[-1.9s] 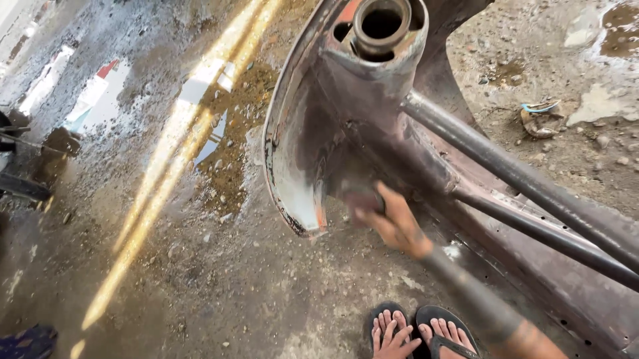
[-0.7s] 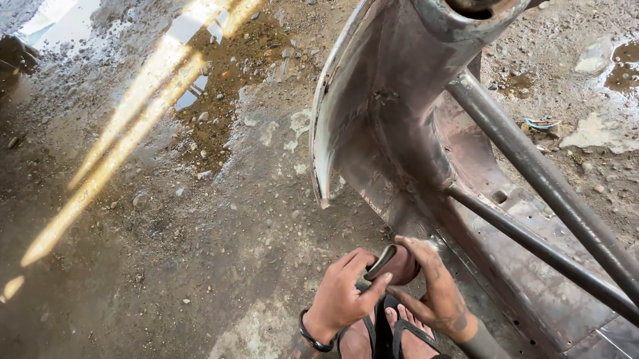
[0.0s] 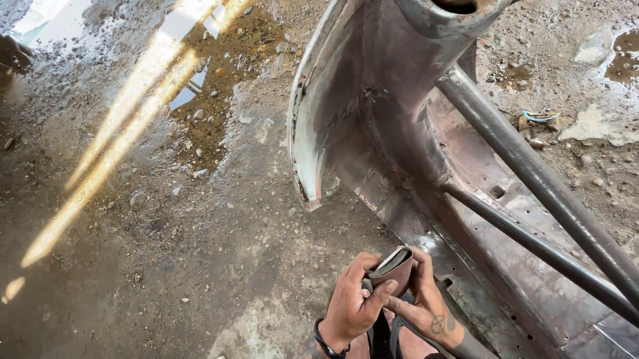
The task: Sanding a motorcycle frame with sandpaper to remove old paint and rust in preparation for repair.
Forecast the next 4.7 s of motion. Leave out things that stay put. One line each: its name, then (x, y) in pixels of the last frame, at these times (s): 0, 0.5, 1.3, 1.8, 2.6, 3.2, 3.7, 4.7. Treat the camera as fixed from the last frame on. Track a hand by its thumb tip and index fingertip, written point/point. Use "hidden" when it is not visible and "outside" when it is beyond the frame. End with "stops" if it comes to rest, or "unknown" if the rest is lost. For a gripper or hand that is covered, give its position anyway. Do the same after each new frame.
maroon sandpaper wrapped around grey pad: (392, 269) (399, 263) (402, 267) (407, 265) (395, 271) (394, 263) (383, 266) (373, 273)
left hand: (392, 283)/(385, 266) (392, 309)/(381, 284) (375, 303)/(373, 294) (353, 290)/(360, 276) (370, 284)/(367, 276) (383, 280)/(384, 258) (370, 280)/(370, 264) (365, 264)/(363, 255)
right hand: (384, 298)/(400, 249) (387, 298)/(396, 259) (389, 289)/(391, 241) (395, 293)/(408, 235) (391, 291)/(388, 279) (389, 276)/(378, 263) (396, 264)/(386, 251) (372, 289)/(363, 260)

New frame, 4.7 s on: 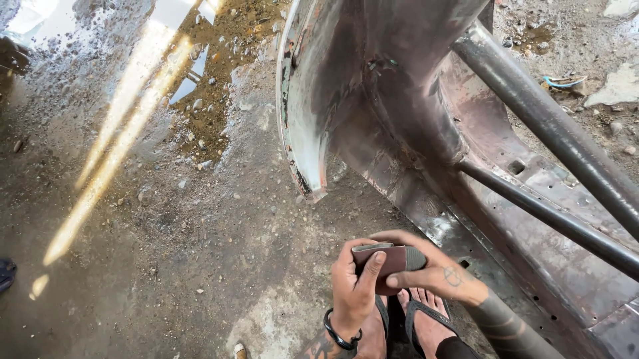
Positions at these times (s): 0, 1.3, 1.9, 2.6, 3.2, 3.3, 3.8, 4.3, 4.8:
maroon sandpaper wrapped around grey pad: (387, 262) (389, 253) (397, 179) (354, 146) (375, 162) (392, 161) (383, 166) (379, 164) (373, 162)
left hand: (379, 253)/(377, 244) (379, 245)/(373, 241) (258, 244)/(249, 201) (285, 109)/(269, 14) (279, 125)/(266, 33) (273, 120)/(259, 25) (277, 119)/(264, 29) (276, 119)/(259, 31) (284, 114)/(267, 30)
right hand: (388, 279)/(377, 248) (383, 263)/(378, 258) (387, 187)/(392, 162) (357, 155)/(356, 128) (377, 166)/(375, 145) (386, 175)/(385, 152) (384, 173)/(380, 150) (383, 175)/(378, 147) (375, 169)/(370, 147)

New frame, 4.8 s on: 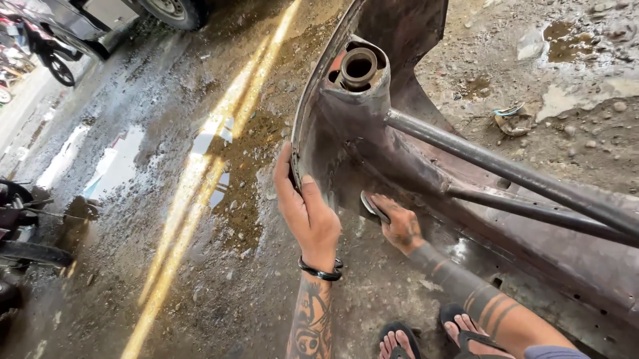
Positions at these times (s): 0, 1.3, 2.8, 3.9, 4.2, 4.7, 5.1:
maroon sandpaper wrapped around grey pad: (373, 207) (350, 196) (348, 213) (344, 215) (352, 189) (344, 216) (348, 214)
right hand: (377, 212)/(367, 196) (353, 206)/(344, 189) (354, 218)/(343, 201) (350, 221)/(340, 204) (358, 204)/(348, 188) (347, 214)/(335, 202) (355, 215)/(342, 200)

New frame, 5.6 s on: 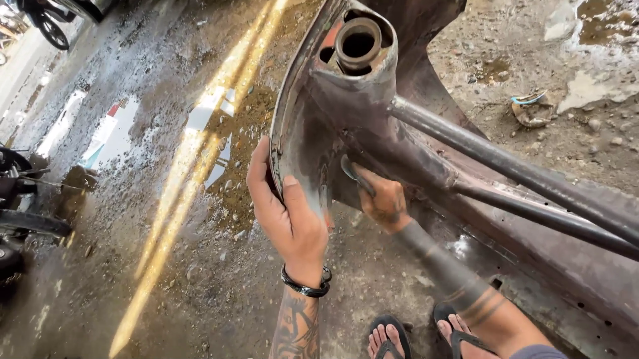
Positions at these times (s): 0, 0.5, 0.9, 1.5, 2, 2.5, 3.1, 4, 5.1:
maroon sandpaper wrapped around grey pad: (355, 175) (336, 209) (334, 222) (349, 177) (339, 226) (349, 200) (340, 230) (345, 204) (339, 195)
left hand: (280, 180)/(263, 144) (282, 180)/(263, 145) (282, 180)/(264, 145) (279, 181)/(262, 145) (284, 178)/(265, 143) (284, 178)/(264, 144) (284, 178)/(265, 144) (264, 184)/(261, 145) (264, 184)/(272, 147)
right hand: (356, 193)/(349, 175) (339, 216)/(327, 197) (342, 216)/(327, 198) (352, 191)/(338, 174) (347, 232)/(329, 206) (352, 203)/(340, 190) (344, 230)/(331, 213) (344, 209)/(336, 192) (340, 206)/(331, 189)

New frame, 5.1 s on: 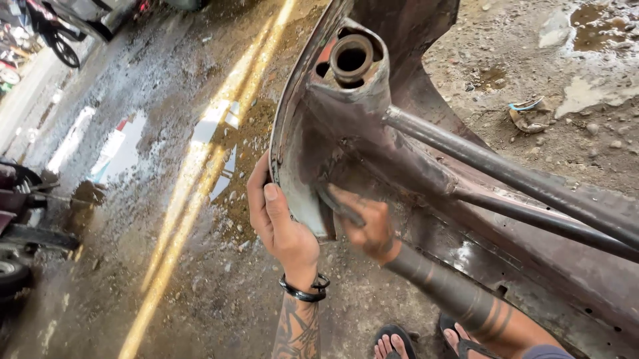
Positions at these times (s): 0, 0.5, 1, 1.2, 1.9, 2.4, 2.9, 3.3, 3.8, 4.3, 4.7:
maroon sandpaper wrapped around grey pad: (338, 204) (326, 210) (317, 211) (345, 218) (335, 216) (338, 227) (360, 220) (363, 216) (370, 222) (355, 232) (359, 227)
left hand: (264, 194)/(271, 159) (258, 192)/(265, 158) (259, 194)/(267, 158) (251, 193)/(260, 154) (257, 201)/(268, 168) (266, 203)/(275, 178) (269, 191)/(273, 164) (272, 208)/(268, 171) (274, 211)/(277, 176) (272, 217)/(275, 185) (293, 204)/(280, 177)
right hand: (339, 215)/(331, 199) (329, 213)/(319, 193) (316, 210)/(306, 186) (343, 223)/(337, 206) (320, 227)/(310, 198) (328, 240)/(320, 202) (355, 232)/(355, 218) (353, 223)/(353, 210) (358, 223)/(364, 230) (347, 239)/(346, 228) (352, 234)/(353, 212)

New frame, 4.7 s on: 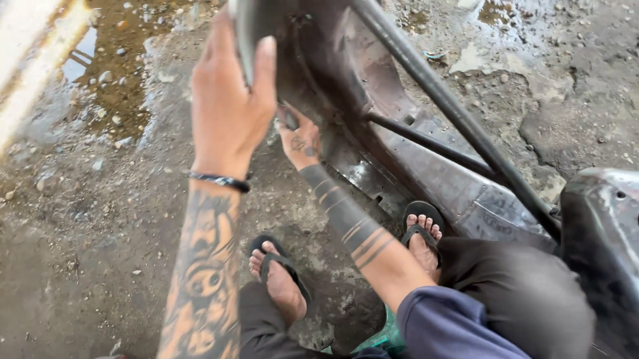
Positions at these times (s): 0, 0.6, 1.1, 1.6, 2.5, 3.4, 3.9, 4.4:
maroon sandpaper wrapped around grey pad: (288, 118) (289, 106) (312, 112) (281, 76) (275, 63) (287, 86) (289, 89) (281, 81)
left hand: (260, 32)/(237, 2) (252, 47)/(239, 24) (260, 80)/(233, 40) (262, 126)/(248, 89) (267, 127)/(245, 93) (270, 130)/(243, 95) (276, 131)/(245, 98) (278, 131)/(242, 92)
right hand: (281, 123)/(283, 103) (290, 119)/(285, 94) (312, 123)/(314, 102) (281, 89)/(279, 61) (275, 81)/(275, 49) (294, 101)/(294, 77) (291, 96)/(293, 75) (280, 91)/(287, 65)

